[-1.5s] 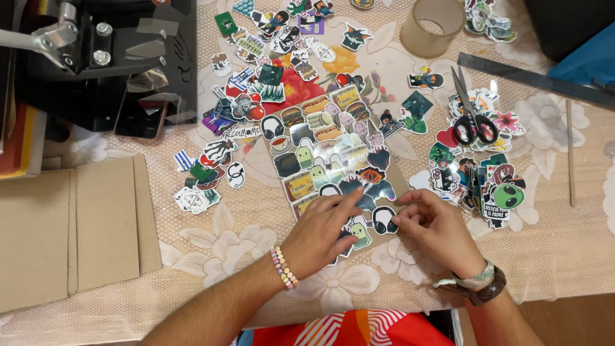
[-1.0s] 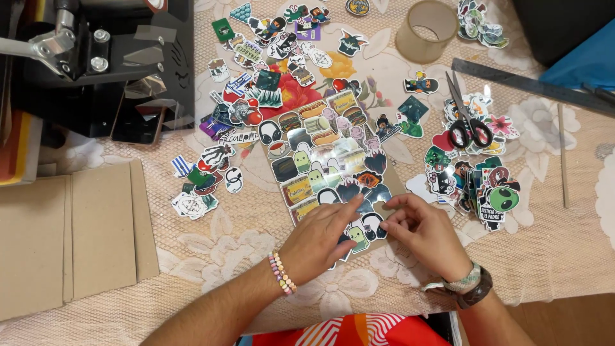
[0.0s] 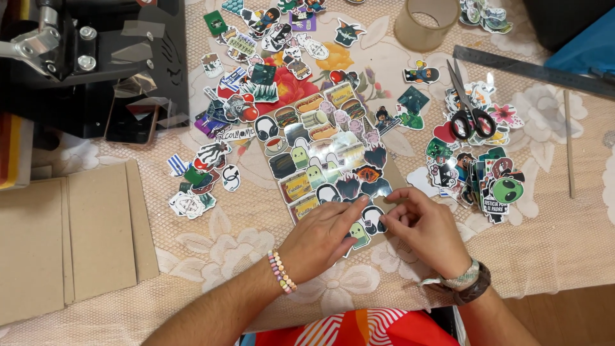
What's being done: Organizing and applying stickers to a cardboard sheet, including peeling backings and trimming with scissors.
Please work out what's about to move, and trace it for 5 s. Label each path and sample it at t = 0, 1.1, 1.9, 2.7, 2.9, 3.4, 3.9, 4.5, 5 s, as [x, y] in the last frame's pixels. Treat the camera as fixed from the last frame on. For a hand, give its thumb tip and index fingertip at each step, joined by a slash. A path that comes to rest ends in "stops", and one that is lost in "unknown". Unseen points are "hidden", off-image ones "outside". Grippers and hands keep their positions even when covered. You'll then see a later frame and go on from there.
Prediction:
black-handled scissors: [467, 106] [467, 106] [462, 105] [359, 185] [361, 181] [364, 163] [367, 158] [395, 130] [414, 111]
left hand: [353, 236]/[363, 196] [305, 185]/[304, 175] [291, 178]/[296, 169] [332, 149]/[341, 141] [336, 146]/[344, 139] [328, 149]/[334, 132] [335, 134]/[352, 123] [397, 85]/[421, 43] [408, 145]/[412, 164]
right hand: [385, 221]/[387, 201] [426, 157]/[440, 154] [470, 129]/[468, 111] [337, 210]/[348, 184] [337, 206]/[348, 188] [354, 181]/[353, 174] [389, 166]/[369, 153] [431, 135]/[438, 115] [194, 220]/[182, 195]

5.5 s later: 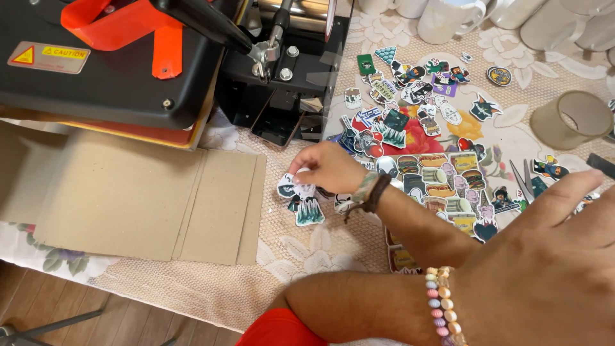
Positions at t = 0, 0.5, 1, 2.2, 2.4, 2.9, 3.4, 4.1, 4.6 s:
black-and-white face sticker: [291, 185] [361, 173] [557, 276] [571, 270] [578, 277] [555, 266] [502, 279] [489, 273] [505, 284]
left hand: [589, 274]/[591, 276] outside [531, 283]/[554, 278] [517, 296]/[503, 210] [524, 298]/[525, 214] [522, 292]/[507, 206] [470, 285]/[487, 229] [462, 289]/[490, 247] [460, 290]/[491, 248]
right hand: [294, 180]/[292, 177] [375, 174]/[372, 165] [551, 309]/[544, 293] [566, 281]/[598, 268] [562, 284]/[570, 268] [532, 265]/[532, 266] [501, 282]/[504, 269] [485, 281]/[492, 266] [499, 285]/[500, 264]

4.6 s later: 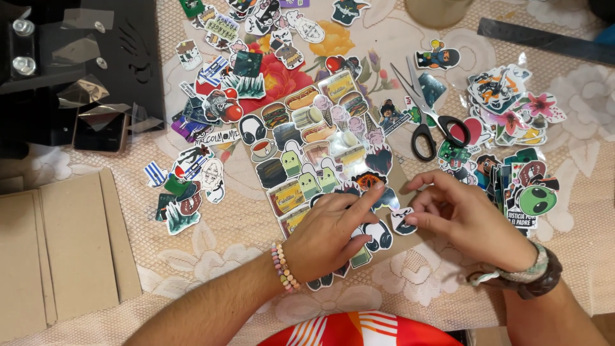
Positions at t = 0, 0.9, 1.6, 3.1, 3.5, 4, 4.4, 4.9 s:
black-handled scissors: [428, 111] [428, 111] [422, 118] [362, 176] [361, 189] [359, 187] [340, 241] [322, 250]
black-and-white face sticker: [403, 221] [391, 219] [386, 224] stops
left hand: [368, 238]/[378, 187] [369, 237]/[387, 193] [307, 185]/[321, 172] [334, 226]/[333, 197] [329, 227]/[335, 205] [325, 222]/[324, 210] [301, 208]/[306, 195] [299, 207]/[302, 196]
right hand: [406, 219]/[405, 193] [390, 216]/[405, 193] [423, 152]/[429, 128] [333, 207]/[346, 191] [337, 211]/[347, 203] [337, 215]/[347, 202] [317, 262]/[340, 235] [307, 261]/[326, 245]

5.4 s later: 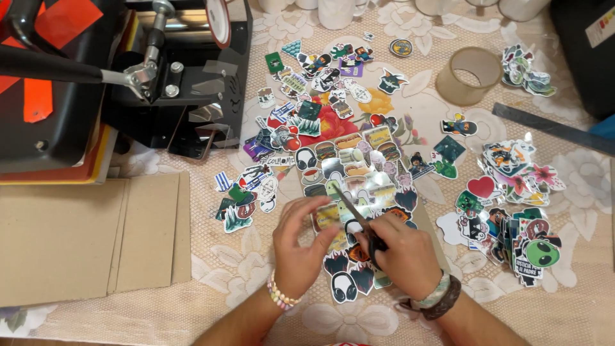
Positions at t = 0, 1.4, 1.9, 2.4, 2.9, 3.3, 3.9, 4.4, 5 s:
black-handled scissors: [361, 221] [461, 137] stops
striped skeleton hand sticker: [256, 175] [256, 175] [256, 175] [261, 141] stops
dark game controller sticker: hidden hidden hidden hidden hidden hidden [229, 172] [442, 137] [390, 225]
left hand: [339, 226]/[328, 201] [348, 234]/[353, 220] [349, 234]/[351, 223] [353, 233]/[353, 229] [358, 240]/[355, 237] [359, 246]/[357, 243] [364, 262]/[358, 244] [336, 228]/[327, 203] [368, 255]/[373, 250]
right hand: [361, 235]/[369, 232] [305, 168]/[300, 162] [265, 175]/[272, 170] [271, 148]/[271, 140] [248, 216]/[240, 204] [237, 213]/[231, 198] [232, 162]/[245, 170] [454, 131]/[457, 132] [399, 229]/[397, 233]

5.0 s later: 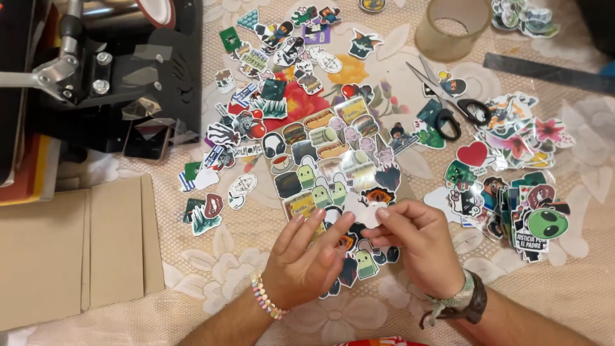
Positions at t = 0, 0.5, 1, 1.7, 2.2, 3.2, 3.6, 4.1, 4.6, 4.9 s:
dark game controller sticker: [365, 211] [360, 211] [361, 209] [347, 235] [422, 196] [408, 254] [409, 251] [418, 220] [430, 216] [424, 221]
left hand: [339, 248]/[335, 248] [349, 248]/[350, 241] [355, 258]/[328, 217] [332, 232]/[298, 181] [335, 235]/[309, 186] [336, 238]/[319, 194] [340, 245]/[328, 199] [344, 251]/[334, 203] [342, 250]/[332, 202] [348, 249]/[340, 205]
right hand: [379, 213]/[378, 218] [374, 216]/[377, 223] [373, 215]/[379, 220] [361, 228]/[359, 217] [422, 198]/[418, 180] [412, 253]/[397, 231] [412, 250]/[400, 227] [424, 222]/[416, 204] [436, 221]/[433, 186] [431, 235]/[427, 196]

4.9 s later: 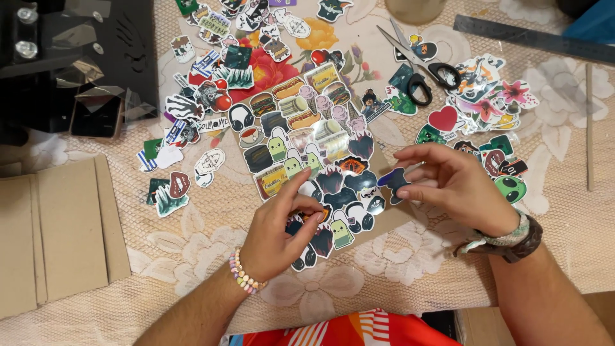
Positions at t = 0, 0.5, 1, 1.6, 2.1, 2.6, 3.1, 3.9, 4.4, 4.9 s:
black-and-white face sticker: [374, 202] [374, 202] [374, 202] [371, 199] [384, 163] [376, 164] [376, 166] [370, 166] stops
dark game controller sticker: [395, 185] [370, 183] [348, 159] [346, 155] [343, 148] [341, 146] [346, 149] [381, 193] [388, 194] [371, 200]
left hand: [320, 216]/[309, 172] [374, 193]/[373, 129] [344, 162]/[330, 112] [341, 157]/[326, 108] [341, 151]/[322, 107] [338, 148]/[319, 105] [339, 152]/[319, 106] [347, 159]/[346, 125] [344, 160]/[346, 128] [356, 186]/[361, 139]
right hand: [402, 197]/[397, 159] [384, 194]/[383, 145] [370, 212]/[369, 186] [373, 204]/[374, 196] [388, 166]/[392, 141] [377, 168]/[381, 142] [378, 167]/[381, 142] [394, 192]/[393, 175] [401, 194]/[397, 182] [388, 201]/[387, 182]

